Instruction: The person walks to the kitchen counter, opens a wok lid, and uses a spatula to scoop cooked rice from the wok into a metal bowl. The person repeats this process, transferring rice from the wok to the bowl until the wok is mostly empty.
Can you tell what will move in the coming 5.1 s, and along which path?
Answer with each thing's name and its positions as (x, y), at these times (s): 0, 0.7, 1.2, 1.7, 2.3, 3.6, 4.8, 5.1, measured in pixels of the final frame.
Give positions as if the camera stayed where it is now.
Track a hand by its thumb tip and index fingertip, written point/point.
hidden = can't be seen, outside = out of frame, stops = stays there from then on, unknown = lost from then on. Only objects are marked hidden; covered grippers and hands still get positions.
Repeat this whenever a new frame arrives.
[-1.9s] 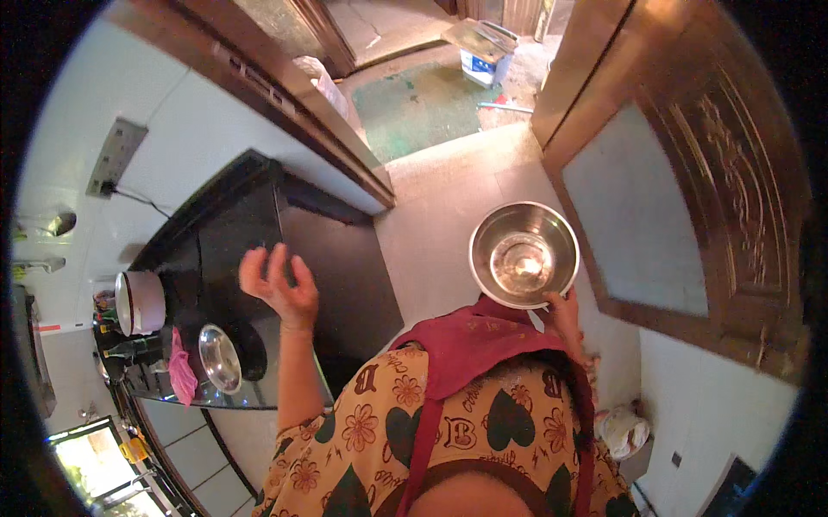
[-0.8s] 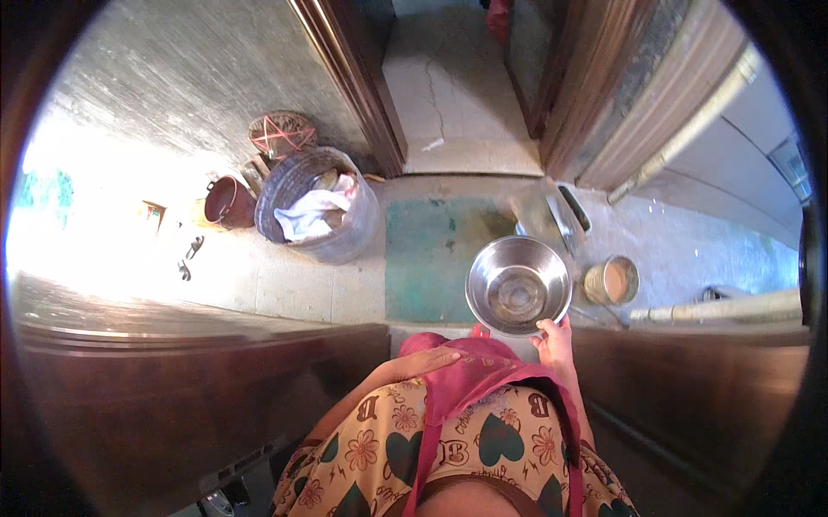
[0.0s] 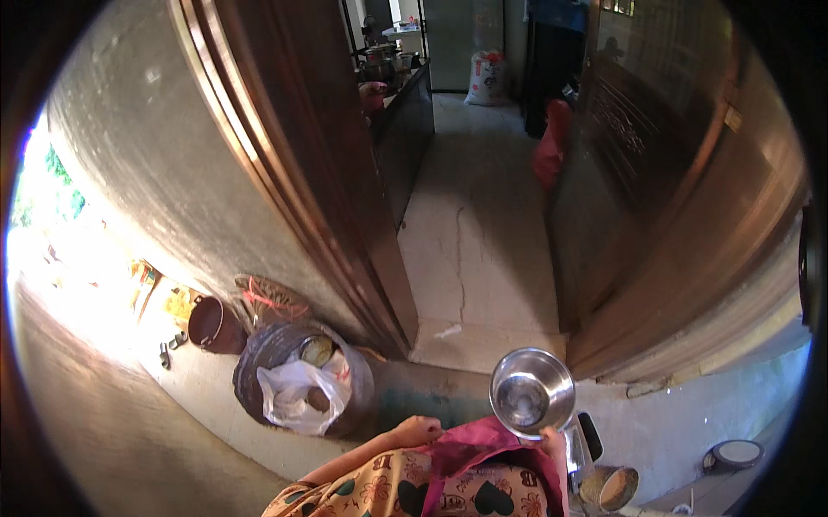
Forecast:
large steel bowl: (532, 393) (479, 196) (461, 134) (469, 114) (486, 97) (513, 103) (489, 76) (475, 72)
brown door with lattice glass panels: (627, 142) (627, 142) (627, 142) (626, 115) (648, 157) (534, 127) (406, 69) (376, 59)
left hand: (445, 433)/(435, 433) (461, 206)/(462, 220) (445, 140)/(450, 146) (455, 114)/(452, 117) (473, 94)/(475, 101) (501, 95)/(502, 100) (481, 75)/(475, 77) (468, 73)/(462, 74)
right hand: (539, 435)/(548, 414) (507, 208)/(509, 200) (501, 134)/(498, 138) (556, 117)/(556, 117) (593, 149)/(596, 151) (473, 152)/(472, 153) (533, 112)/(535, 115) (515, 92)/(517, 96)

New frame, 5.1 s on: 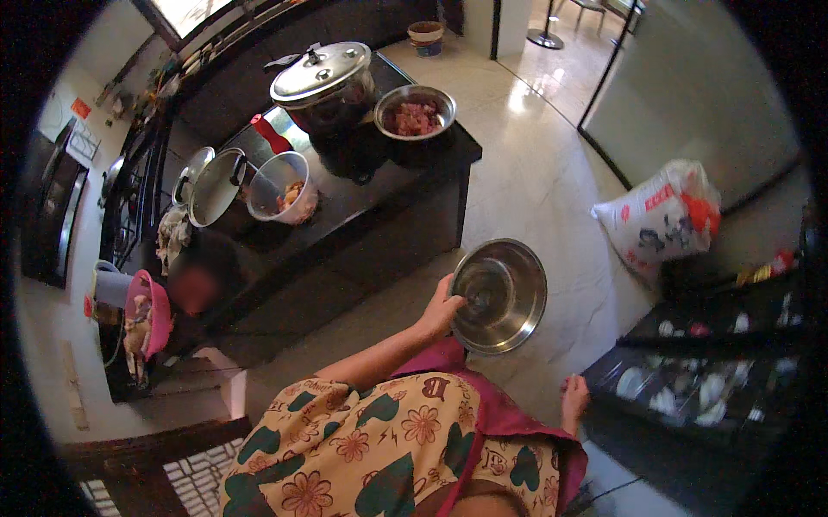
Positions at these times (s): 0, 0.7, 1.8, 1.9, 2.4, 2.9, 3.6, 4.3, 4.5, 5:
large steel bowl: (498, 296) (562, 154) (435, 44) (424, 43) (367, 54) (300, 66) (229, 124) (161, 174) (151, 187) (137, 207)
domed steel wok lid: (111, 177) (111, 177) (111, 177) (111, 177) (111, 177) (111, 177) (111, 177) (111, 177) (111, 177) (129, 183)
left hand: (461, 302)/(458, 274) (544, 156)/(533, 151) (433, 48)/(423, 59) (424, 48)/(418, 57) (371, 58)/(372, 65) (305, 70)/(306, 75) (238, 118)/(242, 125) (166, 166)/(169, 172) (155, 177)/(158, 184) (140, 194)/(143, 205)
right hand: (572, 376)/(566, 382) (623, 263)/(622, 266) (526, 81)/(526, 83) (513, 72)/(513, 74) (443, 54)/(443, 57) (372, 60)/(374, 61) (282, 89)/(283, 91) (158, 109)/(157, 110) (128, 135)/(127, 136) (113, 170)/(111, 169)

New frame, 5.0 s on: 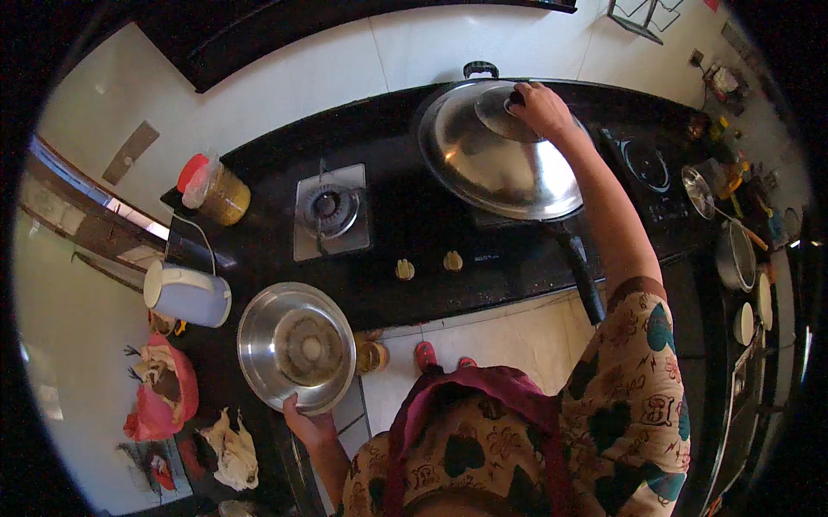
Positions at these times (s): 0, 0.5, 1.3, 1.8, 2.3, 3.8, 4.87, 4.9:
large steel bowl: (296, 349) (287, 273) (350, 121) (498, 89) (598, 108) (420, 38) (345, 61) (345, 60)
domed steel wok lid: (507, 149) (508, 148) (634, 131) (702, 271) (712, 339) (685, 157) hidden hidden
metal spatula with wooden handle: (727, 217) (727, 217) (727, 217) (727, 217) (727, 217) (727, 217) (651, 134) (651, 133)
left hand: (294, 396)/(292, 382) (265, 313)/(277, 303) (326, 161)/(338, 151) (466, 94)/(472, 103) (572, 102)/(573, 110) (403, 48)/(401, 57) (349, 75)/(348, 78) (349, 73)/(347, 76)
right hand: (512, 106)/(520, 92) (517, 111)/(525, 100) (660, 104)/(667, 101) (717, 269)/(726, 261) (741, 342)/(751, 337) (660, 97)/(662, 77) (637, 105)/(642, 105) (637, 104)/(643, 105)

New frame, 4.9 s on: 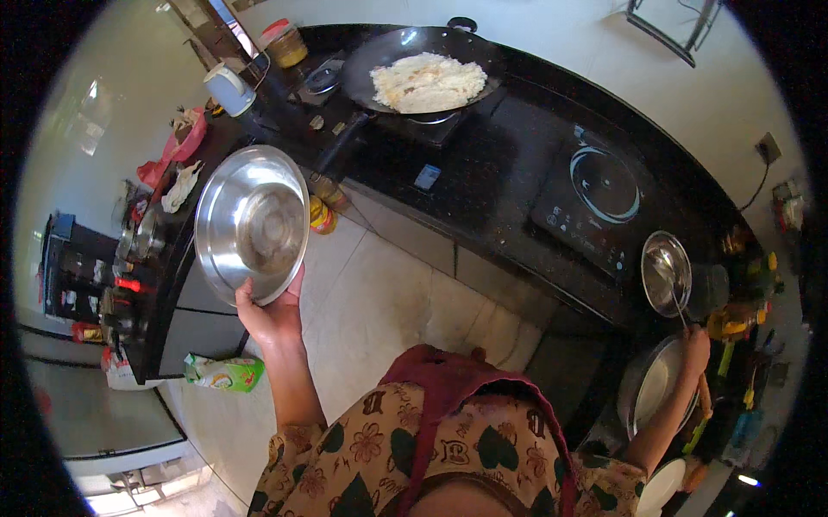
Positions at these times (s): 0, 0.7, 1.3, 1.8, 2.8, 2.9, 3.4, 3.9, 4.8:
large steel bowl: (252, 226) (257, 155) (287, 138) (295, 119) (274, 116) (277, 118) (259, 117) (259, 115) (256, 111)
metal spatula with wooden handle: (686, 328) (638, 128) (567, 83) (519, 90) (490, 113) (503, 104) (517, 115) (515, 115) (479, 110)
cooked rice: (428, 83) (428, 83) (428, 83) (419, 85) (400, 80) stops
left hand: (248, 278)/(258, 255) (246, 192)/(259, 183) (265, 169)/(277, 170) (272, 145)/(282, 148) (260, 135)/(271, 137) (262, 137)/(273, 139) (252, 133)/(261, 132) (243, 129)/(253, 134) (405, 164)/(399, 185)
right hand: (689, 330)/(695, 330) (631, 145)/(639, 133) (541, 64)/(547, 65) (488, 75)/(484, 65) (463, 94)/(455, 79) (471, 94)/(467, 76) (475, 97)/(485, 91) (473, 88)/(480, 82) (431, 85)/(435, 86)

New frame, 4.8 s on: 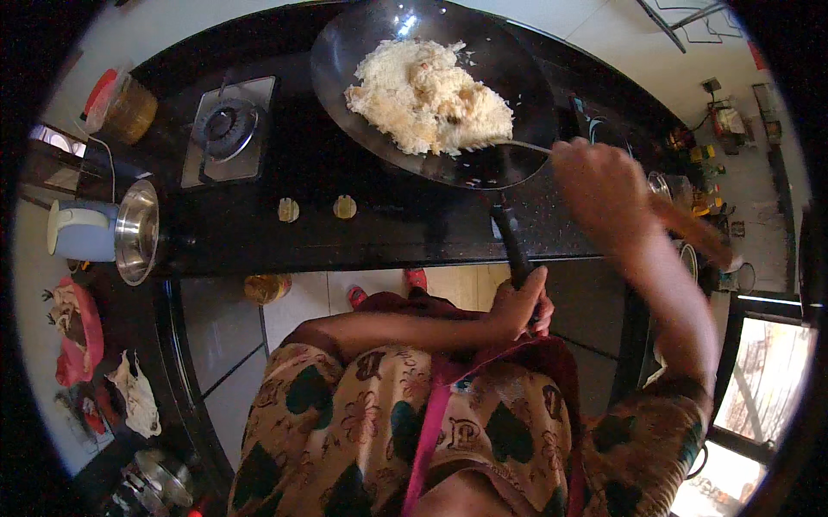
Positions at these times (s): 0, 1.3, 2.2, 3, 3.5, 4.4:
metal spatula with wooden handle: (576, 158) (630, 78) (582, 78) (546, 15) (562, 42) (553, 185)
black wok with long handle: (433, 93) (455, 94) stops
cooked rice: (430, 98) (459, 96) (451, 98) (444, 110) (457, 106) (456, 111)
left hand: (543, 272)/(542, 296) (441, 252)/(449, 279) (415, 247)/(438, 269) (411, 251)/(432, 269) (417, 250)/(436, 272) (435, 238)/(458, 260)
right hand: (575, 167)/(576, 164) (648, 95)/(641, 78) (583, 82)/(578, 71) (552, 15)/(552, 11) (575, 46)/(565, 35) (569, 217)/(569, 208)

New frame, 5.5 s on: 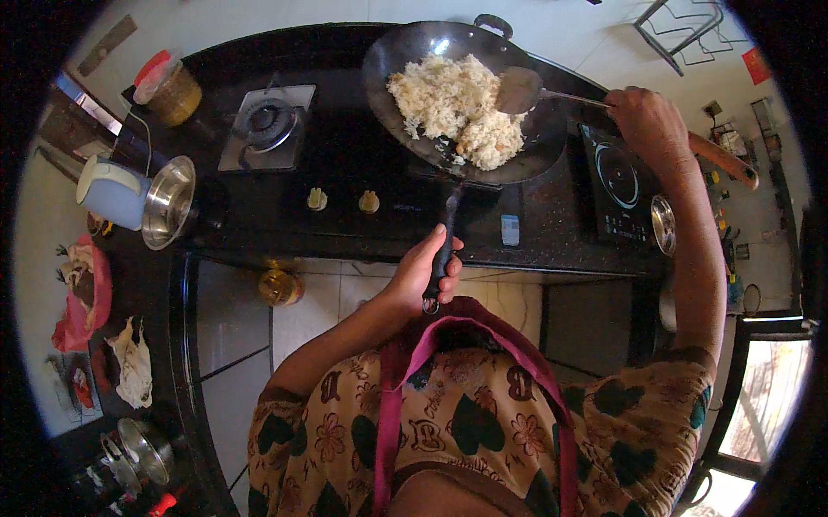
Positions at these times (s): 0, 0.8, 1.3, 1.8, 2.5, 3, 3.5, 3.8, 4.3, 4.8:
metal spatula with wooden handle: (611, 107) (540, 128) (555, 128) (611, 114) (545, 106) (596, 90) (531, 67) (535, 63) (546, 23) (398, 35)
left hand: (439, 226)/(458, 245) (433, 226)/(452, 254) (432, 227)/(453, 253) (431, 227)/(451, 251) (428, 232)/(448, 257) (428, 231)/(449, 258) (427, 234)/(445, 258) (428, 232)/(446, 254) (433, 227)/(452, 252) (432, 226)/(453, 249)
right hand: (618, 110)/(619, 108) (535, 128)/(534, 125) (566, 145)/(562, 126) (617, 121)/(614, 110) (541, 106)/(541, 101) (602, 95)/(600, 90) (530, 68)/(529, 65) (545, 67)/(540, 59) (568, 30)/(547, 16) (396, 26)/(402, 22)

